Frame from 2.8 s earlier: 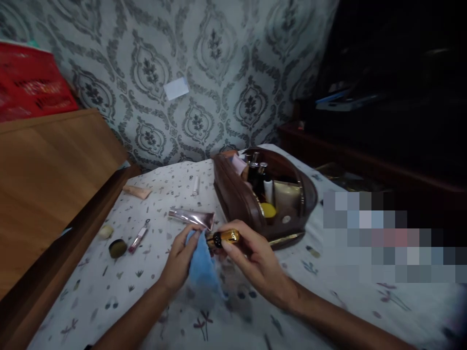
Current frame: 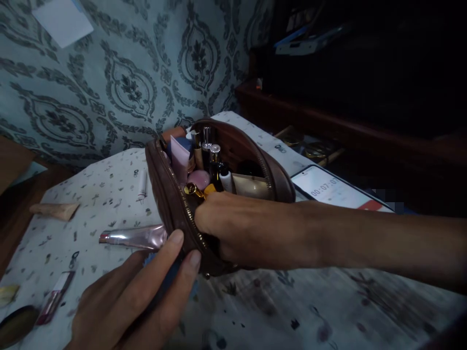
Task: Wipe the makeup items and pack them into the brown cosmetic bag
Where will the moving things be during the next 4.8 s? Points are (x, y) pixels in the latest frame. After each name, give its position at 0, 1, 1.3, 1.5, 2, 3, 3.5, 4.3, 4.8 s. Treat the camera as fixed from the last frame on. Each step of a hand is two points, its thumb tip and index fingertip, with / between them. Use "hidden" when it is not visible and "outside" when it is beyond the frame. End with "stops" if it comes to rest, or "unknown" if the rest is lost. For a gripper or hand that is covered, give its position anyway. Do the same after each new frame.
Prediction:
blue cleaning cloth: (165, 272) (170, 286) (172, 285) (171, 285) (171, 281) (161, 285) (171, 276) (136, 264) (144, 210)
slim white tube: (142, 184) (142, 184) (142, 184) (142, 184) (142, 184) (142, 184) (142, 184) (142, 184) (144, 216)
left hand: (162, 306)/(199, 267) (153, 284)/(205, 260) (152, 284)/(205, 262) (150, 282)/(204, 259) (152, 283)/(201, 257) (155, 285)/(199, 258) (164, 286)/(200, 256) (121, 242)/(134, 225) (140, 191)/(136, 184)
right hand: (222, 238)/(225, 251) (227, 235)/(222, 243) (232, 232)/(234, 249) (238, 231)/(234, 253) (227, 233)/(221, 249) unknown

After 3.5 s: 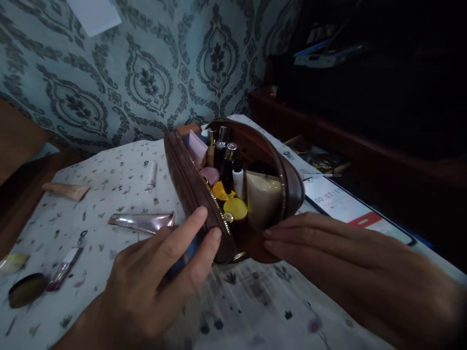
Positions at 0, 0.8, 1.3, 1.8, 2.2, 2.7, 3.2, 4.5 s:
blue cleaning cloth: (190, 250) (145, 245) (152, 198) (125, 319) (112, 325) (147, 302) (128, 283) (103, 285)
slim white tube: (152, 175) (152, 175) (152, 205) (153, 258) (159, 310) (175, 286) (152, 261) (140, 254)
left hand: (182, 258)/(217, 235) (134, 223)/(146, 210) (150, 180)/(147, 172) (122, 298)/(133, 281) (124, 311)/(120, 275) (150, 311)/(158, 285) (136, 294)/(133, 268) (117, 292)/(119, 272)
right hand: (295, 258)/(253, 244) (145, 293)/(135, 294) (139, 246)/(146, 236) (119, 260)/(138, 256) (111, 278)/(135, 276) (128, 258)/(142, 258) (115, 295)/(130, 280) (102, 293)/(123, 270)

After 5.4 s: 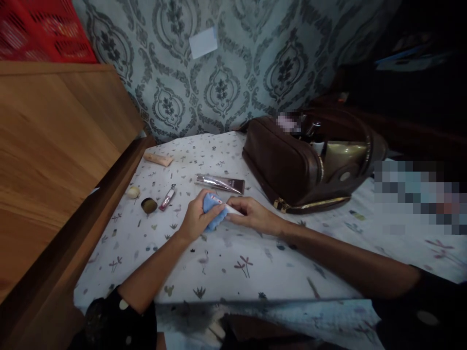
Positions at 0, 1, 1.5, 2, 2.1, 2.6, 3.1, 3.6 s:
blue cleaning cloth: (214, 212) (207, 211) (209, 211) (210, 212) (212, 212) (244, 217) (320, 174) (318, 173)
slim white tube: (227, 207) (231, 200) (229, 198) (229, 198) (227, 201) (308, 189) outside (347, 141)
left hand: (221, 200)/(215, 197) (216, 196)/(212, 207) (217, 196)/(214, 201) (218, 198)/(216, 203) (218, 201)/(217, 203) (247, 194)/(250, 204) (321, 166)/(331, 150) (312, 170)/(337, 146)
right hand: (221, 216)/(230, 218) (226, 205)/(232, 203) (229, 196)/(233, 204) (231, 195)/(237, 207) (233, 192)/(240, 209) (325, 183)/(305, 181) outside/(463, 98) (341, 148)/(350, 144)

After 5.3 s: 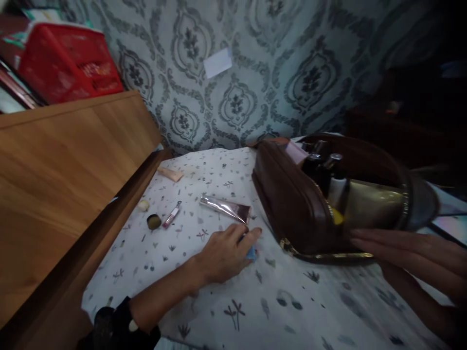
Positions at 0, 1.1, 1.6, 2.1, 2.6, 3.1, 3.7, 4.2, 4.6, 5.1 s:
blue cleaning cloth: (252, 253) (216, 227) (224, 240) (224, 241) (212, 234) (220, 242) (222, 248) (227, 254) (354, 311) (339, 298)
pink lip gloss: (171, 216) (228, 236) (240, 246) (242, 227) (231, 228) (238, 245) (235, 231) (250, 237) (456, 190) (377, 219)
left hand: (251, 249)/(258, 229) (224, 206)/(217, 221) (232, 225)/(232, 217) (236, 233)/(231, 212) (216, 213)/(224, 214) (228, 220)/(229, 223) (237, 228)/(232, 220) (243, 229)/(238, 223) (374, 291)/(359, 231) (345, 317)/(346, 253)
right hand: (367, 260)/(339, 238) (224, 247)/(224, 233) (228, 242)/(225, 239) (232, 241)/(231, 229) (229, 247)/(226, 228) (228, 250)/(227, 232) (234, 250)/(243, 234) (280, 250)/(279, 230) outside (387, 217)/(362, 197)

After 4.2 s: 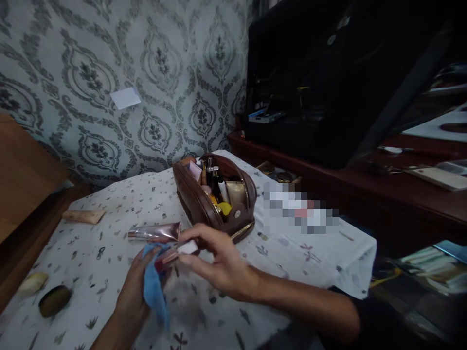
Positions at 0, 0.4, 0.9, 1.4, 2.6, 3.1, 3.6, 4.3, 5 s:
blue cleaning cloth: (154, 284) (234, 273) (237, 268) (234, 265) (190, 276) (57, 275) (52, 301) (147, 270) (146, 285)
pink lip gloss: (177, 253) (247, 177) (238, 194) (232, 206) hidden hidden hidden hidden hidden
dark round jar with gold lid: (55, 300) (55, 300) (55, 300) (55, 300) (55, 300) hidden hidden (163, 256) (153, 253)
left hand: (164, 249)/(164, 244) (240, 253)/(231, 215) (242, 281)/(236, 232) (236, 277)/(233, 229) (186, 276)/(193, 243) (61, 279)/(65, 261) (63, 279)/(61, 281) (143, 254)/(148, 242) (138, 251)/(155, 243)
right hand: (180, 255)/(180, 238) (247, 179)/(256, 169) (236, 202)/(225, 194) (238, 212)/(243, 219) (236, 212)/(226, 204) unknown

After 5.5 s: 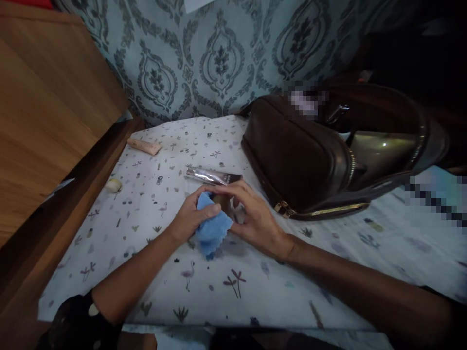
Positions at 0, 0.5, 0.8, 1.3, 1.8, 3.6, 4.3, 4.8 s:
blue cleaning cloth: (212, 227) (203, 219) (211, 224) (210, 224) (225, 209) (280, 123) (285, 121) (237, 180)
dark round jar with gold lid: (222, 203) (218, 204) (222, 200) (229, 213) (252, 193) hidden (325, 128) (325, 128)
left hand: (221, 204)/(218, 196) (208, 189)/(211, 193) (215, 198)/(209, 203) (219, 197)/(207, 197) (242, 178)/(227, 178) (296, 102)/(303, 100) (301, 100)/(326, 84) (249, 163)/(247, 151)
right hand: (217, 215)/(209, 191) (215, 215)/(213, 193) (217, 213)/(215, 198) (221, 229)/(212, 199) (239, 212)/(238, 174) (301, 123)/(288, 125) (398, 92)/(371, 106) (371, 238)/(333, 234)

